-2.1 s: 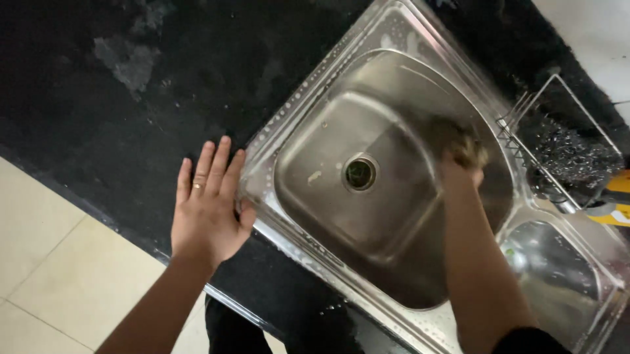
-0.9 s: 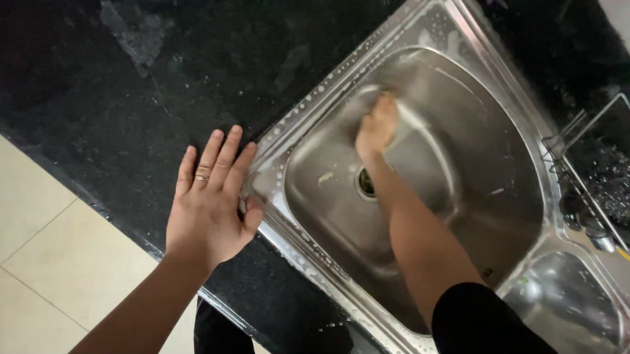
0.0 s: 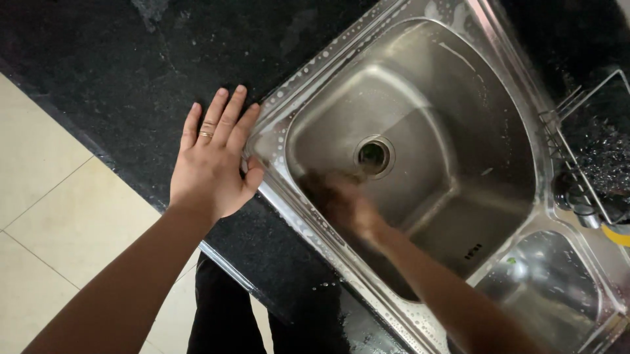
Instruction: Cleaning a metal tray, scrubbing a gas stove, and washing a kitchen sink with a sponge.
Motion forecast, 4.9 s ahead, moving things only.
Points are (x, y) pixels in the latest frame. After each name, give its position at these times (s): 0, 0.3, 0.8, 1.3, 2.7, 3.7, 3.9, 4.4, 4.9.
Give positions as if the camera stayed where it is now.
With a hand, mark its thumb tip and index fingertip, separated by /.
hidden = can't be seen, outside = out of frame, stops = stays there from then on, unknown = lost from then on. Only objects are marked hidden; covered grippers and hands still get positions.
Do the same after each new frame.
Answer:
olive-brown scrubbing sponge cloth: (325, 190) (343, 125) (317, 170) (372, 195) (525, 244) (504, 219) (481, 198) (498, 220) (387, 255)
left hand: (253, 160)/(252, 102) (255, 153)/(252, 99) (257, 157)/(253, 102) (258, 158)/(254, 103) outside (593, 286)/(556, 282) (625, 302)/(585, 295) outside/(601, 323) (566, 333)/(513, 315)
right hand: (347, 191)/(331, 177) (333, 144)/(336, 120) (319, 177)/(312, 154) (385, 211)/(373, 178) (583, 215)/(560, 202) (523, 233)/(513, 225) (489, 206)/(483, 201) (510, 243)/(499, 234) (383, 264)/(373, 270)

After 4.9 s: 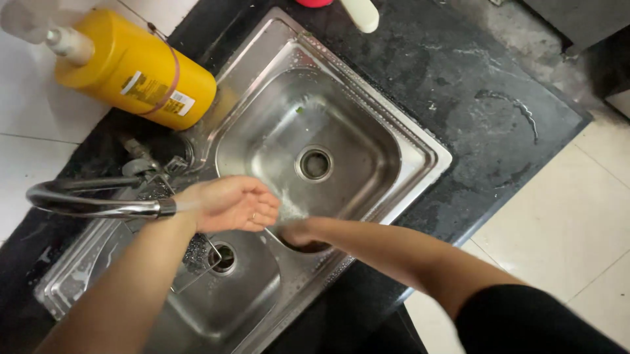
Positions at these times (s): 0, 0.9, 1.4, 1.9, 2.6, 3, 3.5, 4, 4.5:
olive-brown scrubbing sponge cloth: (298, 240) (306, 92) (315, 219) (292, 134) (286, 200) (278, 164) (255, 152) (285, 165) (258, 161)
left hand: (262, 180)/(277, 199) (279, 158)/(298, 160) (266, 155)/(282, 156) (253, 150)/(268, 148) (252, 159)/(269, 159) (255, 138)/(258, 157) (263, 154)/(266, 153) (256, 149)/(250, 152) (248, 156)/(221, 154)
right hand: (304, 247)/(316, 249) (322, 112)/(319, 104) (316, 212)/(311, 204) (279, 156)/(271, 145) (289, 186)/(291, 187) (288, 147)/(279, 147) (272, 131)/(272, 124) (324, 148)/(334, 146) (272, 178)/(273, 167)

